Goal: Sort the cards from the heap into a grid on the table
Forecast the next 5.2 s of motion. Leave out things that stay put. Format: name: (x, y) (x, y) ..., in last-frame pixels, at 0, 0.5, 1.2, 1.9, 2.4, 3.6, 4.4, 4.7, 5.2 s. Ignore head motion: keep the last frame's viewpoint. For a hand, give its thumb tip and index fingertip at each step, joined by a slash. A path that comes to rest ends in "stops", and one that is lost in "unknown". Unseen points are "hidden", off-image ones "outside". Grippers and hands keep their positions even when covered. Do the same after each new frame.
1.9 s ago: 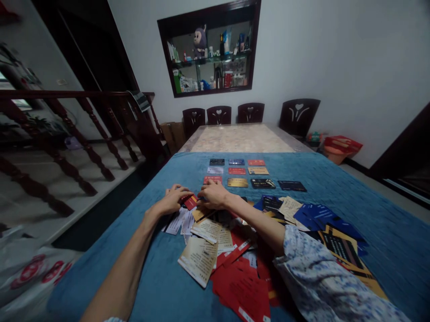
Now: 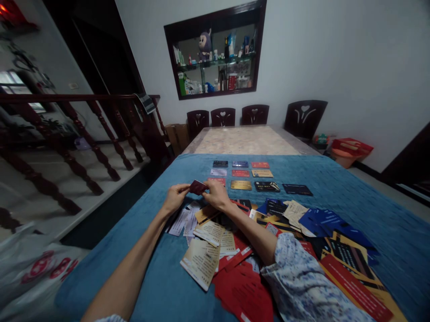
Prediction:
red card: (198, 188) (198, 184) (198, 190) (200, 192) (199, 190) (197, 185) (216, 180) stops
left hand: (193, 189)/(195, 189) (196, 188)/(198, 189) (185, 189)/(190, 183) (192, 197)/(197, 187) (191, 196)/(196, 185) (190, 193)/(194, 181) (208, 185)/(212, 180) stops
right hand: (204, 192)/(201, 192) (203, 190)/(199, 188) (209, 190)/(202, 186) (211, 191)/(206, 187) (210, 196)/(205, 185) (207, 189)/(206, 182) (223, 186)/(225, 180) stops

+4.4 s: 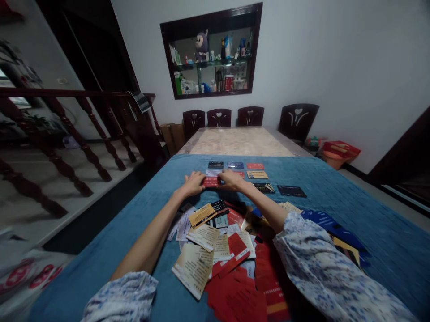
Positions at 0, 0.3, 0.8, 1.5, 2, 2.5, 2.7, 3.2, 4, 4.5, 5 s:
gold card with black stripe: (202, 215) (202, 215) (202, 215) (202, 215) (202, 215) (202, 215) (204, 214) (203, 215) (202, 216) (202, 206) (203, 201)
left hand: (203, 187)/(207, 181) (203, 188)/(208, 183) (202, 188)/(206, 184) (201, 188)/(206, 178) (198, 191)/(202, 182) (198, 207)/(199, 208) (203, 214)/(198, 216) (203, 225)/(203, 214) (196, 222)/(197, 220) (194, 206)/(196, 211) (191, 201)/(198, 201)
right hand: (218, 187)/(220, 182) (218, 189)/(219, 184) (218, 188)/(219, 185) (218, 188)/(219, 183) (219, 190)/(215, 183) (210, 212)/(206, 205) (210, 218)/(209, 214) (212, 220)/(210, 214) (209, 221)/(209, 215) (211, 203)/(207, 205) (216, 197)/(211, 196)

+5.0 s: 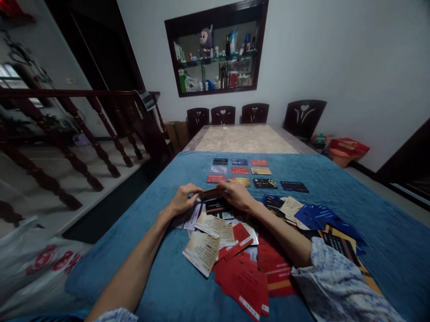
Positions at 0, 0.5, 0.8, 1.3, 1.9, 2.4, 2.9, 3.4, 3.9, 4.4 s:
gold card with black stripe: (210, 194) (213, 191) (214, 191) (213, 189) (212, 186) (212, 185) (223, 183) (242, 178) (256, 171) (260, 167)
left hand: (197, 194)/(204, 194) (199, 194)/(206, 190) (202, 196)/(209, 189) (201, 190)/(204, 185) (202, 193)/(206, 182) (202, 194)/(207, 180) (211, 191)/(217, 181) (231, 185)/(234, 178) (247, 177)/(248, 171) (252, 172)/(252, 168)
right hand: (221, 191)/(216, 190) (224, 189)/(219, 183) (224, 190)/(219, 186) (223, 193)/(216, 183) (223, 188)/(217, 179) (221, 186)/(218, 180) (231, 186)/(229, 182) (252, 183)/(249, 179) (265, 175)/(263, 173) (269, 172)/(266, 169)

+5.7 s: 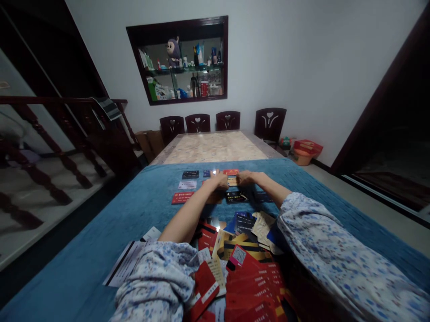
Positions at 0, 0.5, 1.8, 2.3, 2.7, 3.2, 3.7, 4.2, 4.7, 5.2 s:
black card with white text: (175, 239) (175, 239) (175, 239) (172, 241) (173, 242) (173, 243) (171, 241) (176, 228) (178, 220) (177, 220)
left hand: (225, 188)/(227, 182) (220, 185)/(222, 180) (167, 224)/(175, 226) (171, 249)/(176, 241) (170, 253)/(177, 241) (169, 254)/(178, 241) (166, 247)/(175, 241) (165, 225)/(173, 224) (167, 219)/(174, 216) (167, 219)/(174, 216)
right hand: (239, 185)/(238, 185) (240, 183)/(238, 178) (196, 216)/(193, 217) (191, 244)/(185, 232) (192, 247)/(184, 233) (190, 244)/(186, 234) (185, 238)/(189, 235) (190, 218)/(191, 221) (194, 214)/(188, 210) (192, 216)/(182, 210)

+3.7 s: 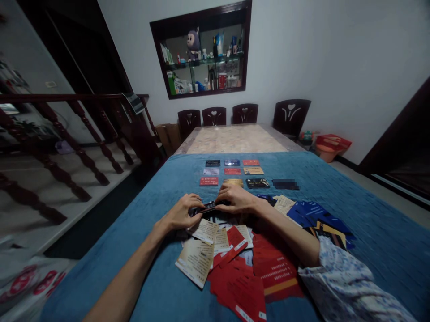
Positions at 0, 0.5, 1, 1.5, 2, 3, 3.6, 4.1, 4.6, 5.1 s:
black card with white text: (207, 207) (209, 199) (210, 194) (209, 194) (208, 193) (207, 191) (207, 189) (209, 187) (211, 175) (213, 165)
left hand: (200, 214)/(207, 211) (198, 199)/(204, 199) (199, 194)/(203, 193) (198, 194)/(203, 193) (196, 198)/(203, 189) (198, 200)/(201, 185) (197, 198)/(200, 184) (198, 194)/(206, 182) (202, 181)/(208, 174) (205, 171)/(210, 165)
right hand: (215, 209)/(217, 208) (218, 195)/(218, 198) (221, 193)/(215, 189) (219, 194)/(210, 189) (216, 192)/(209, 186) (214, 194)/(211, 184) (215, 195)/(209, 181) (217, 194)/(214, 182) (219, 182)/(218, 175) (220, 171)/(220, 166)

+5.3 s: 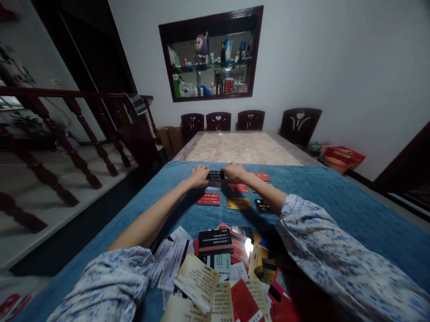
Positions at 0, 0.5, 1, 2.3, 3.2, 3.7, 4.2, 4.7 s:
lavender card with black stripe: (158, 260) (158, 260) (158, 260) (158, 260) (158, 260) (163, 248) (175, 231) (174, 229)
left hand: (205, 181)/(211, 175) (207, 179)/(211, 175) (207, 179)/(211, 177) (195, 186)/(200, 180) (156, 237)/(157, 241) (163, 245)/(165, 240) (171, 240)/(182, 227) (173, 244)/(174, 233)
right hand: (223, 182)/(223, 177) (222, 178)/(222, 174) (222, 178)/(221, 174) (222, 178)/(220, 179) (176, 247)/(167, 243) (175, 247)/(172, 242) (187, 233)/(185, 228) (190, 231)/(187, 228)

